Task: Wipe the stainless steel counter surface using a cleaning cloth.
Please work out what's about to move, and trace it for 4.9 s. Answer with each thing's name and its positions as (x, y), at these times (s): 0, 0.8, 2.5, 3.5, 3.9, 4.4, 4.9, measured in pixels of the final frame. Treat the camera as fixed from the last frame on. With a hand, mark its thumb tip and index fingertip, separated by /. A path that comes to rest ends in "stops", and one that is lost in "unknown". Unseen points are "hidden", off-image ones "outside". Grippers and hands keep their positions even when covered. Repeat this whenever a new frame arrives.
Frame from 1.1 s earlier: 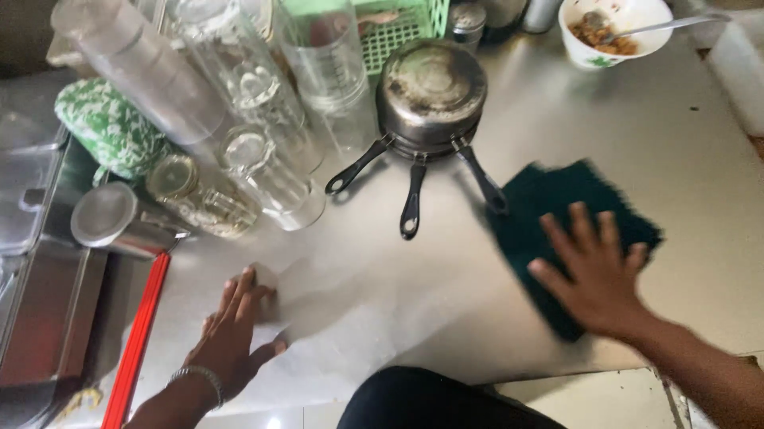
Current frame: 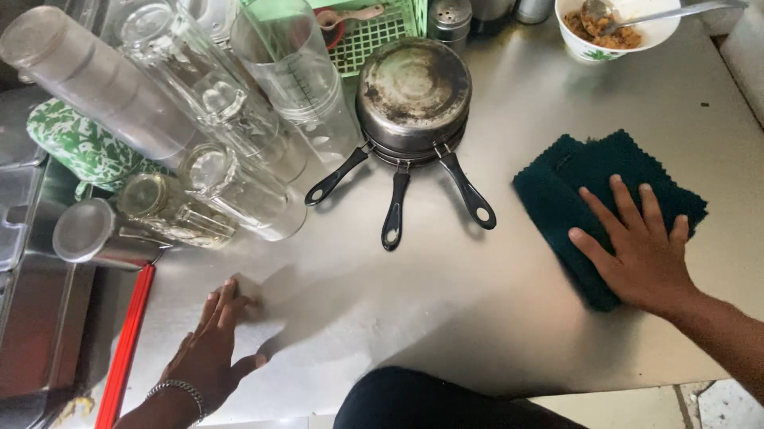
dark teal cleaning cloth: (603, 212) (567, 132) (549, 71) (598, 226) (585, 277) (558, 297) (489, 312)
left hand: (264, 361)/(250, 299) (272, 351)/(257, 283) (263, 398)/(250, 373) (262, 370)/(243, 293) (264, 373)/(250, 285) (273, 378)/(261, 281) (444, 363)/(476, 308)
right hand: (576, 242)/(592, 195) (545, 162)/(553, 121) (521, 105)/(528, 69) (559, 254)/(583, 205) (545, 307)/(567, 251) (522, 335)/(538, 272) (513, 331)/(508, 291)

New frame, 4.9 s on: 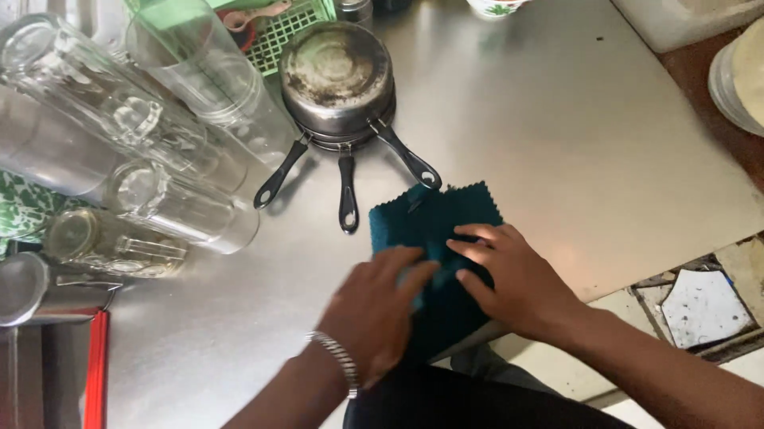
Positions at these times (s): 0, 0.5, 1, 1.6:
dark teal cleaning cloth: (437, 268) (423, 282) (312, 319) (306, 336)
left hand: (406, 323)/(425, 267) (433, 340)/(448, 286) (332, 375)/(329, 314) (342, 378)/(326, 316)
right hand: (461, 280)/(451, 247) (501, 298)/(485, 259) (511, 279)/(501, 235) (522, 258)/(525, 217)

